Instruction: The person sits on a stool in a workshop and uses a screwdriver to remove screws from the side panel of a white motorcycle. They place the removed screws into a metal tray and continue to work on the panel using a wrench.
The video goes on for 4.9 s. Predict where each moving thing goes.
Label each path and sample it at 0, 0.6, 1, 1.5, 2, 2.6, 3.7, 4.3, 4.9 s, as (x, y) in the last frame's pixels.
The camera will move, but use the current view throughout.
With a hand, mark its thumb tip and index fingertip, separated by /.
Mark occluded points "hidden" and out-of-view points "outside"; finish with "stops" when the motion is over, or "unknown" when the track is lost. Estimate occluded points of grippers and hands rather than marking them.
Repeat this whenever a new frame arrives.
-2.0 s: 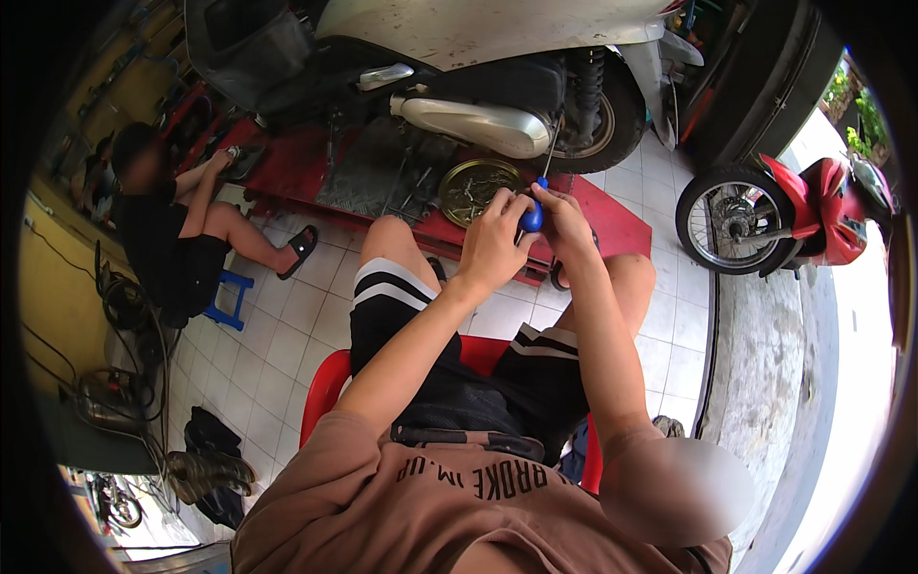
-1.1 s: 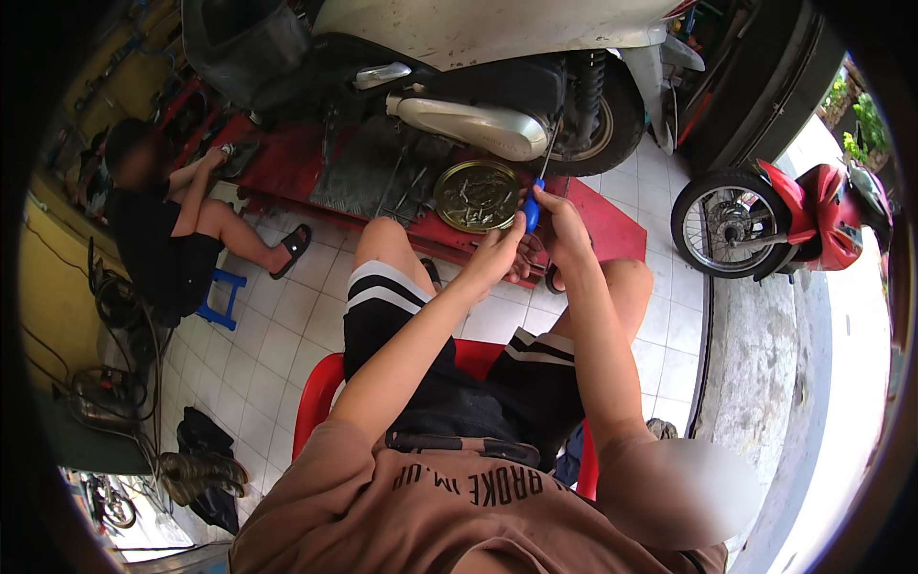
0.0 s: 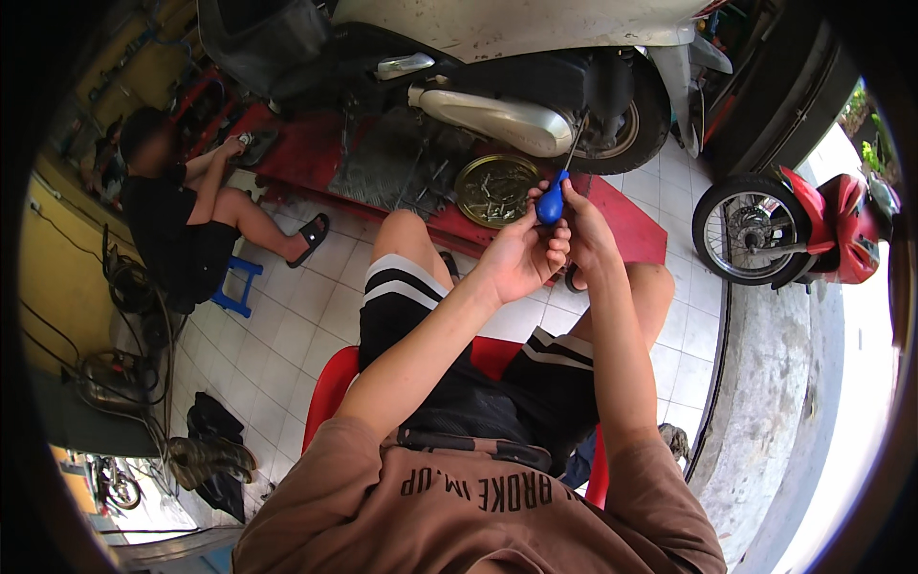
left hand: (531, 200)/(561, 222) (549, 228)/(539, 217) (542, 210)/(551, 234) (540, 217)/(545, 238) (539, 206)/(547, 225) (553, 206)/(558, 231) (562, 239)/(545, 235) (558, 233)/(543, 246) (557, 220)/(559, 243)
right hand: (567, 176)/(541, 187) (557, 181)/(548, 199) (559, 183)/(544, 195) (555, 187)/(546, 195) (559, 180)/(548, 192) (566, 179)/(550, 186) (567, 182)/(571, 197) (562, 181)/(550, 192) (562, 179)/(548, 188)

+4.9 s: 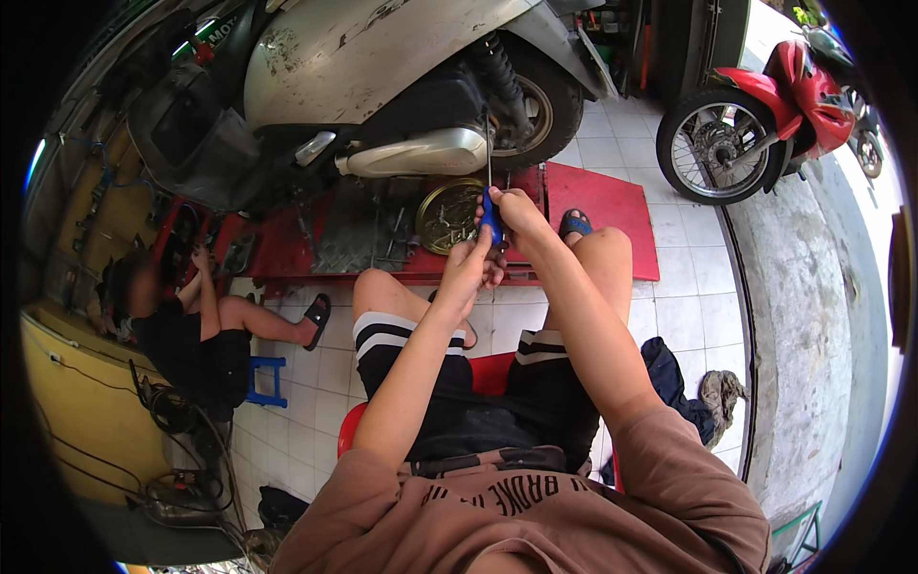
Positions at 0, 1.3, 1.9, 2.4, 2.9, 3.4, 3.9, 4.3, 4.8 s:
blue-handled long screwdriver: (488, 192) (494, 187) (490, 187) (529, 202) (516, 249) (513, 243) (517, 242) (513, 230) (485, 213)
left hand: (488, 229)/(503, 248) (504, 237)/(502, 256) (502, 227)/(496, 247) (501, 302)/(487, 297) (460, 246)/(464, 244) (439, 209)/(441, 206) (446, 212)/(447, 208) (450, 206)/(450, 202) (435, 184)/(444, 186)
right hand: (488, 187)/(479, 201) (486, 190)/(487, 204) (489, 182)/(492, 200) (527, 215)/(537, 220) (539, 259)/(540, 255) (538, 261)/(538, 249) (538, 258)/(542, 253) (530, 246)/(537, 246) (497, 228)/(511, 229)

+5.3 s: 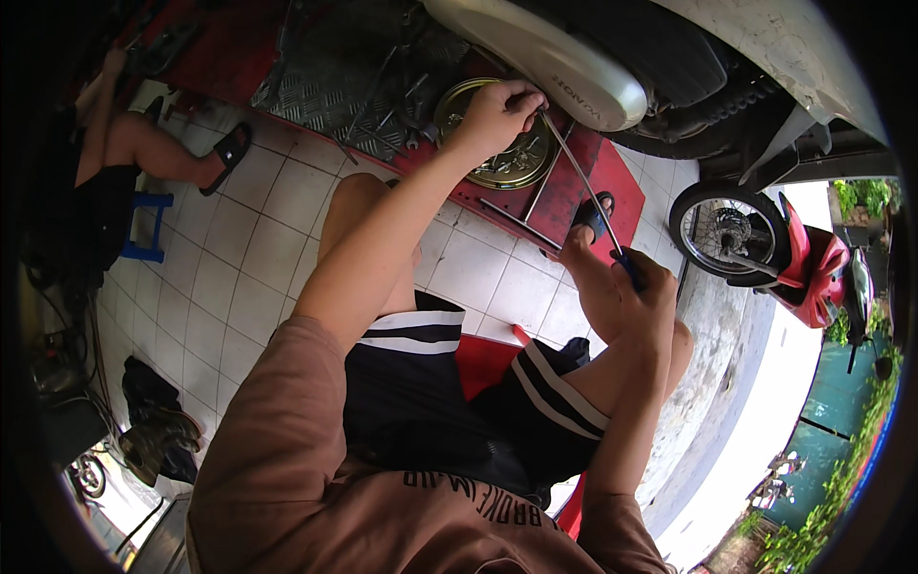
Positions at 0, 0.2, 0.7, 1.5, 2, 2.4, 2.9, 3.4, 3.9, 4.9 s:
blue-handled long screwdriver: (602, 212) (600, 216) (602, 214) (620, 197) (622, 184) (593, 166) (555, 146) (568, 156) (563, 160) (575, 163)
small dark screw: (539, 106) (539, 103) (584, 72) hidden hidden hidden hidden hidden hidden hidden
left hand: (540, 100)/(543, 109) (543, 97)/(546, 100) (585, 76)/(586, 61) (635, 102)/(620, 58) (563, 93)/(559, 98) (546, 159)/(546, 201) (525, 222)/(507, 204) (533, 219)/(530, 240) (542, 227)/(525, 246) (543, 241)/(527, 230)
right hand: (616, 267)/(621, 255) (614, 265)/(616, 254) (594, 266)/(598, 244) (618, 231)/(624, 211) (640, 198)/(617, 198) (603, 168)/(585, 164) (554, 159)/(532, 163) (550, 176)/(531, 162) (548, 165)/(530, 154) (549, 158)/(538, 165)

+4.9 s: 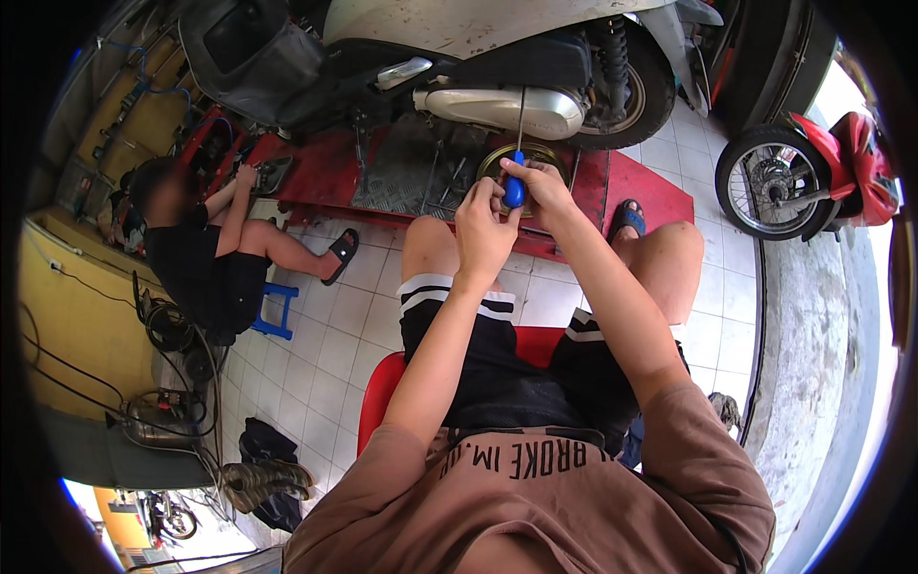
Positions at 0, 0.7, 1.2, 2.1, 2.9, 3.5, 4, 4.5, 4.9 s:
blue-handled long screwdriver: (518, 154) (510, 147) (505, 153) (502, 147) (500, 144) (504, 154) (517, 169) (527, 173) (526, 165)
left hand: (521, 207)/(500, 199) (489, 181)/(518, 199) (510, 197)/(487, 192) (509, 188)/(504, 200) (489, 173)/(499, 188) (501, 183)/(509, 203) (514, 207)/(517, 226) (528, 222)/(532, 226) (513, 207)/(527, 214)
right hand: (506, 159)/(506, 168) (517, 146)/(501, 158) (510, 156)/(504, 163) (510, 149)/(498, 158) (512, 150)/(496, 162) (504, 158)/(494, 163) (513, 181)/(506, 180) (520, 186)/(522, 186) (521, 177)/(520, 176)

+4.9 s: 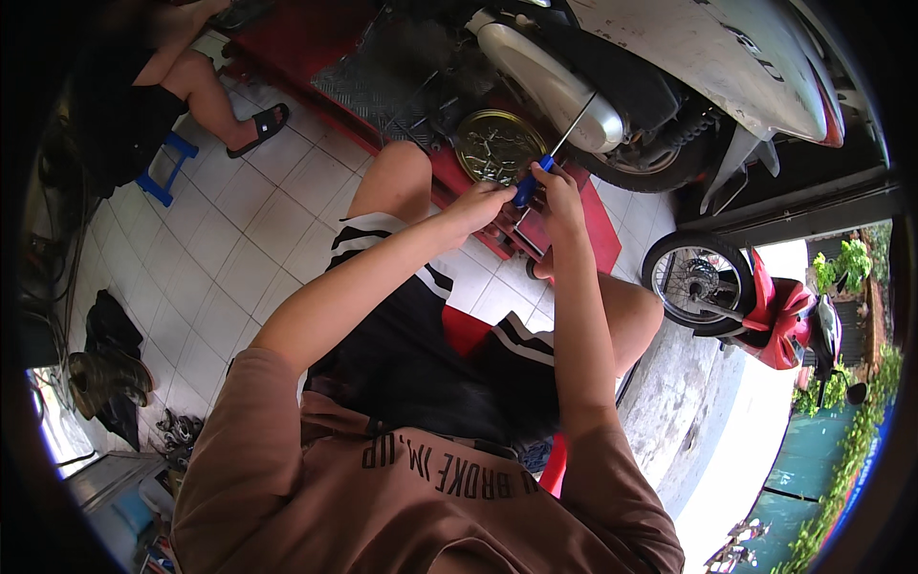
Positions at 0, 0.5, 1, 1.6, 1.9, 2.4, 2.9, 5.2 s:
blue-handled long screwdriver: (549, 158) (543, 168) (548, 165) (553, 156) (560, 142) (550, 134) stops
left hand: (514, 190)/(520, 204) (516, 203)/(517, 212) (515, 201)/(517, 203) (522, 182)/(536, 213) (532, 168)/(549, 197) (525, 170)/(514, 161) (547, 180)/(531, 195) (535, 159)/(528, 197)
right hand: (535, 164)/(530, 161) (531, 174)/(527, 174) (535, 170)/(533, 169) (549, 156)/(541, 158) (572, 143)/(550, 147) (560, 145)/(545, 149) (563, 142)/(546, 136) (562, 142)/(540, 139)

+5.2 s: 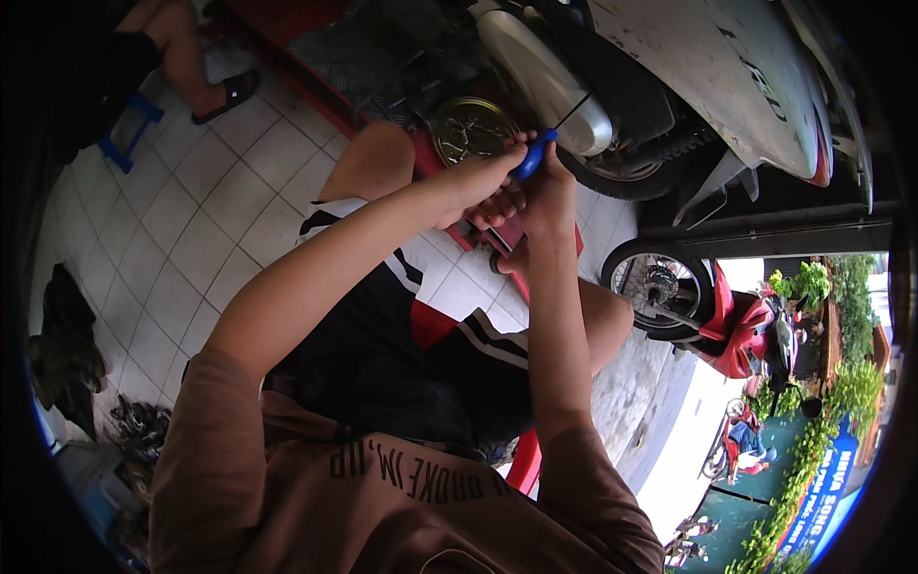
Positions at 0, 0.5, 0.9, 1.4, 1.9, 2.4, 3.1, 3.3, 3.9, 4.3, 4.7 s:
blue-handled long screwdriver: (551, 133) (546, 131) (558, 133) (560, 132) (565, 141) (557, 200) (564, 212) (561, 206) (578, 198) stops
left hand: (528, 155)/(515, 194) (506, 162)/(501, 141) (541, 174)/(530, 201) (537, 149)/(537, 183) (556, 182)/(537, 193) (448, 169)/(435, 161) (455, 128)/(454, 123) (448, 130)/(447, 124) (507, 115)/(514, 113) (516, 118)/(522, 116) (515, 119)/(522, 115)
right hand: (555, 141)/(532, 134) (546, 138)/(529, 137) (561, 140)/(541, 143) (566, 138)/(544, 147) (570, 145)/(547, 142) (580, 228)/(579, 229) (583, 239)/(581, 239) (584, 233)/(580, 234) (601, 234)/(600, 225) stops

